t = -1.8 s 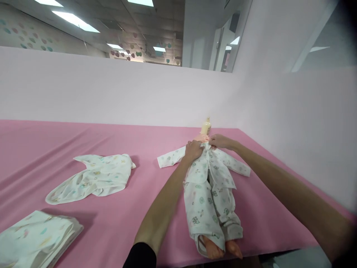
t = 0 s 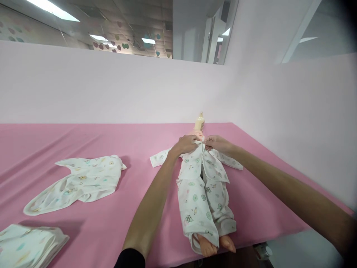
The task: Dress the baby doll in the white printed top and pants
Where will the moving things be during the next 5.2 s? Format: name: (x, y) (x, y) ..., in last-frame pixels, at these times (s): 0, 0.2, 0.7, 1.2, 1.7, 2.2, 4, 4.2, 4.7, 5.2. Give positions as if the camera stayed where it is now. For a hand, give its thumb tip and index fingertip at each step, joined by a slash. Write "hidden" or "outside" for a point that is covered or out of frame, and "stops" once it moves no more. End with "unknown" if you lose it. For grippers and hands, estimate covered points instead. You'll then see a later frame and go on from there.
white printed baby top: (201, 158) (201, 159) (203, 160) (203, 160) (200, 160) (206, 161) (222, 152) (226, 153) (226, 153) (228, 158)
left hand: (196, 146)/(200, 143) (200, 145)/(201, 148) (199, 149)/(196, 150) (197, 147)/(196, 149) (194, 148)/(195, 149) (199, 156)/(197, 159) (163, 148)/(161, 149) (172, 147)/(170, 145) (191, 156)/(184, 159) (188, 151)/(182, 156)
right hand: (202, 143)/(206, 146) (203, 143)/(206, 147) (206, 149)/(211, 148) (208, 147)/(215, 146) (203, 158)/(210, 158) (203, 158)/(204, 159) unknown

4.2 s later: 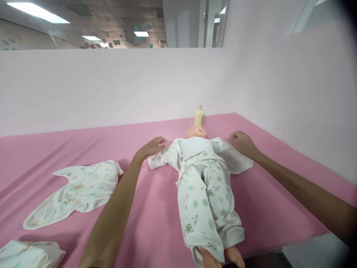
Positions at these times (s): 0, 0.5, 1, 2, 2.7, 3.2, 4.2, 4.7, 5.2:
white printed baby top: (224, 153) (224, 153) (229, 160) (170, 158) (171, 165) (169, 168) (168, 167) (170, 169) (167, 168)
left hand: (168, 148)/(167, 145) (189, 157)/(182, 161) (186, 151)/(181, 156) (165, 148)/(162, 153) (165, 153)/(164, 164) (166, 157)/(164, 162) (156, 163)/(153, 168) (162, 160)/(161, 165) (157, 161)/(156, 160)
right hand: (230, 142)/(230, 143) (197, 145)/(207, 148) (200, 141)/(205, 144) (181, 156)/(175, 145) (187, 149)/(182, 142) (173, 159)/(169, 154) (172, 155)/(171, 146) (166, 155)/(167, 150) (212, 137)/(218, 142)

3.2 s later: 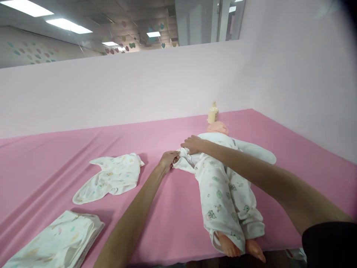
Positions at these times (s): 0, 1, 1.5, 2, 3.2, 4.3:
white printed baby top: (185, 161) (184, 160) (186, 162) (183, 161) (246, 152) (251, 156)
left hand: (181, 151)/(180, 155) (172, 156)/(170, 161) (178, 153)/(176, 159) (174, 154)/(172, 153) unknown
right hand: (188, 153)/(184, 148) (187, 149)/(186, 141) (181, 149)/(182, 144) (227, 132)/(233, 137) (265, 148)/(270, 150) (266, 142)/(271, 150)

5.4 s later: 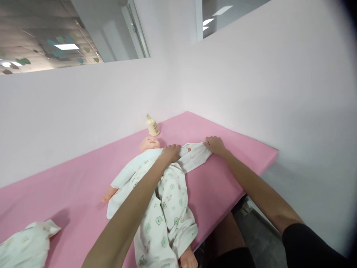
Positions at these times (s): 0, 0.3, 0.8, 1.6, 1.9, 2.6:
left hand: (179, 155)/(179, 150) (187, 151)/(188, 149) (190, 151)/(190, 151) (191, 151)/(190, 151) (190, 153)/(188, 152) (194, 153)/(192, 148)
right hand: (204, 142)/(207, 144) (191, 145)/(194, 147) (195, 147)/(195, 150) (205, 146)/(205, 147) unknown

